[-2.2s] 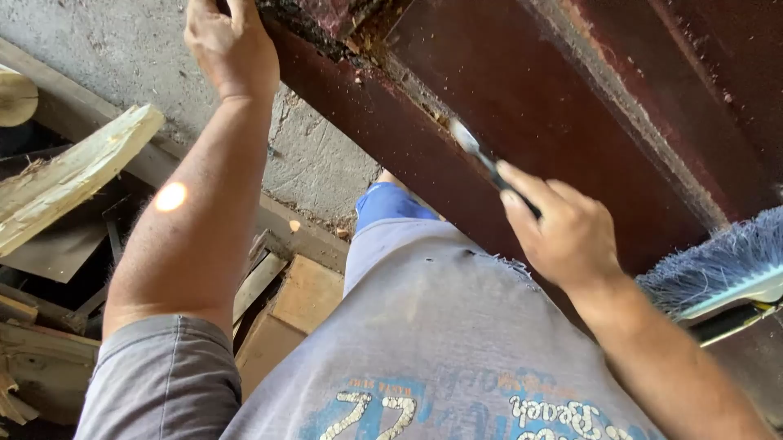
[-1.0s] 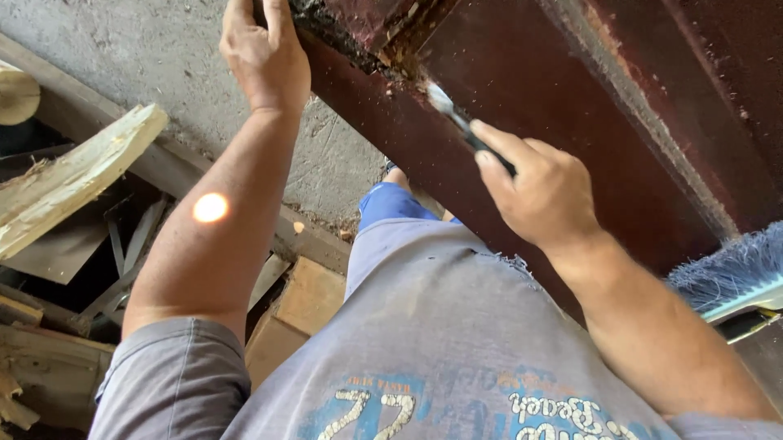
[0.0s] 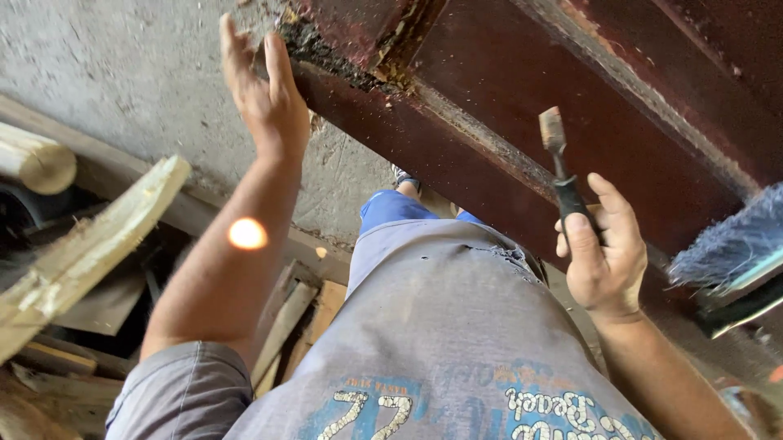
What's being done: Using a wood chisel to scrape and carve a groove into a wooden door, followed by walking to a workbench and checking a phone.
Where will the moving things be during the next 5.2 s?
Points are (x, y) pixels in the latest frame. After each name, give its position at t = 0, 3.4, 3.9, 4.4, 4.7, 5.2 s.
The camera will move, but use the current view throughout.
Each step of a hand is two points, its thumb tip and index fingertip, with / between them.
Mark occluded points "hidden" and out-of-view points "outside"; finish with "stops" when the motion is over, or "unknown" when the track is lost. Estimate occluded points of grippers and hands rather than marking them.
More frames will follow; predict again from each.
wood chisel with black handle: (565, 181) (435, 97) (468, 126) (455, 110) (473, 123) (473, 120)
left hand: (270, 43)/(224, 19) (417, 99)/(438, 88) (448, 117)/(467, 109) (432, 108)/(452, 95) (450, 119)/(470, 109) (453, 115)/(472, 106)
right hand: (577, 216)/(591, 178) (639, 235)/(667, 229) (640, 236)/(658, 230) unknown

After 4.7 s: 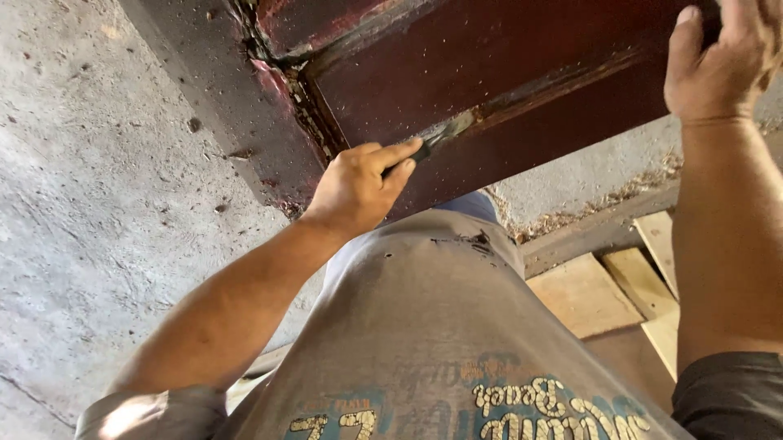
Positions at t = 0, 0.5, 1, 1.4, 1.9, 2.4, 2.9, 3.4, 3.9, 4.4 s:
wood chisel with black handle: (425, 147) (421, 147) (448, 135) (446, 135) (455, 130) (455, 129) (431, 145) (387, 165) (422, 121) (540, 126)
left hand: (407, 166)/(413, 140) (404, 164)/(411, 139) (424, 156)/(432, 130) (425, 155)/(433, 130) (439, 148)/(445, 122) (433, 151)/(441, 125) (415, 160)/(422, 135) (373, 185)/(373, 157) (445, 186)/(401, 120) (577, 166)/(549, 131)
right hand: (691, 9)/outside (694, 4)/outside (691, 7)/outside (698, 2)/outside (696, 7)/outside (696, 6)/outside (695, 5)/outside (693, 8)/outside (617, 62)/(612, 47) (588, 178)/(540, 122)

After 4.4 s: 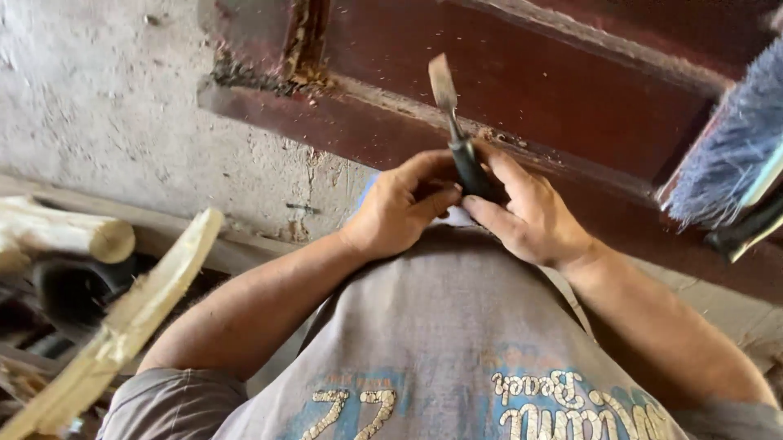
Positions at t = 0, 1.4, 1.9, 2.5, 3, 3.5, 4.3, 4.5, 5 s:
wood chisel with black handle: (460, 142) (491, 146) (452, 130) (426, 120) (444, 127) (431, 122) (399, 114) (366, 102) (373, 106)
right hand: (460, 202)/(462, 139) (515, 164)/(500, 142) (476, 147)/(454, 128) (448, 134)/(438, 115) (464, 143)/(454, 124) (453, 137)/(441, 117) (415, 126)/(407, 107) (383, 116)/(376, 96) (393, 124)/(386, 102)

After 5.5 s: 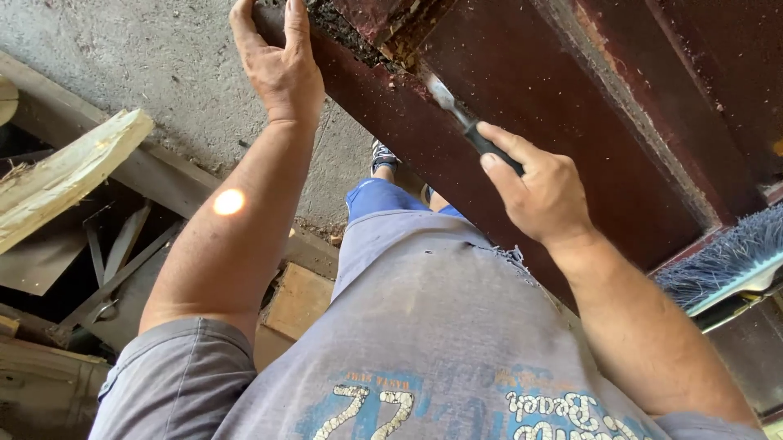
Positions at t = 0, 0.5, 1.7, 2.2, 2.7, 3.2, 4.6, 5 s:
wood chisel with black handle: (472, 128) (490, 143) (541, 181) (528, 174) (527, 173) (522, 166) (492, 145) (491, 145)
left hand: (295, 1)/outside (297, 4)/outside outside (325, 89)/(300, 56) outside outside outside outside
right hand: (491, 158)/(483, 131) (506, 171)/(499, 143) (554, 211)/(556, 182) (544, 204)/(541, 175) (543, 200)/(539, 172) (541, 192)/(533, 163) (511, 171)/(506, 146) (510, 170)/(506, 142)

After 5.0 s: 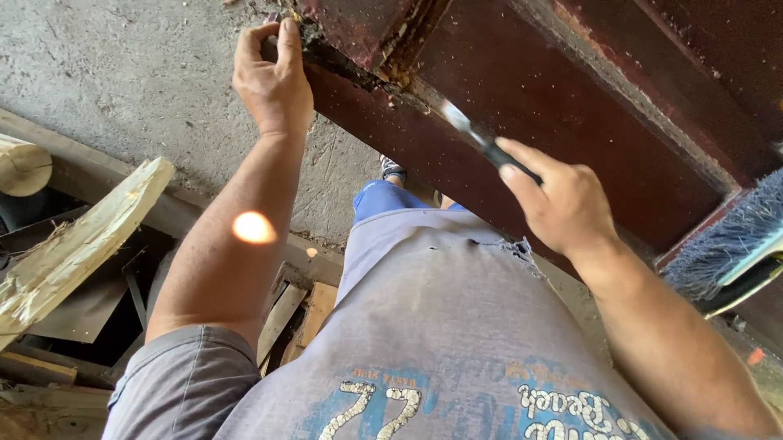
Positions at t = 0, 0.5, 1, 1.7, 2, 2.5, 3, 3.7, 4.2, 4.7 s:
wood chisel with black handle: (489, 148) (468, 131) (567, 202) (574, 194) (562, 180) (564, 180) (558, 178) (507, 140) (536, 132) (603, 178)
left hand: (288, 25)/(285, 36) (288, 25)/(288, 38) (289, 24)/(289, 37) (291, 31)/(294, 39) (291, 23)/(289, 39) (287, 26)/(286, 39) (283, 28)/(284, 38) (286, 27)/(285, 36) (296, 23)/(278, 22) (553, 200)/(556, 151)
right hand: (511, 169)/(504, 143) (489, 151)/(478, 123) (587, 224)/(582, 198) (596, 215)/(585, 190) (584, 203)/(573, 174) (587, 202)/(573, 175) (576, 203)/(569, 176) (529, 164)/(520, 138) (562, 164)/(556, 132) (598, 232)/(631, 186)

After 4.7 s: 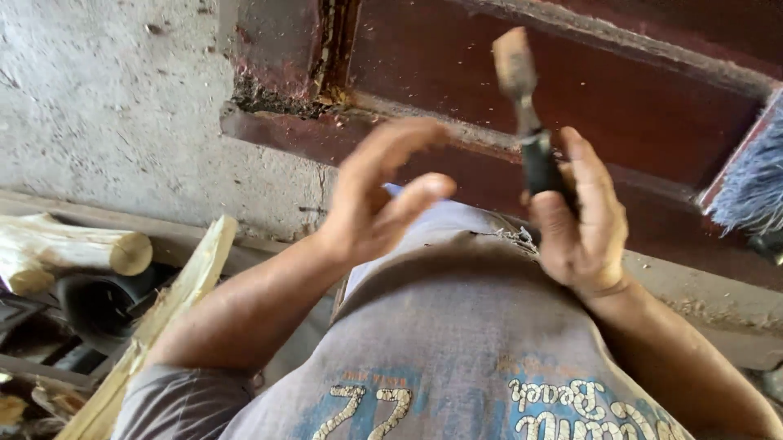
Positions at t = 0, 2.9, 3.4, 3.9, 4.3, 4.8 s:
wood chisel with black handle: (535, 137) (380, 88) (382, 88) (389, 87) (387, 84) (399, 96)
left hand: (441, 183)/(438, 132) (367, 91)/(387, 78) (366, 100)/(390, 83) (365, 96)/(389, 81) (362, 99)/(384, 84) (386, 100)/(401, 93)
right hand: (545, 196)/(572, 135) (645, 170)/(669, 152) (648, 166)/(670, 149) (657, 167)/(679, 150) (665, 161)/(685, 149) (661, 168)/(683, 153)

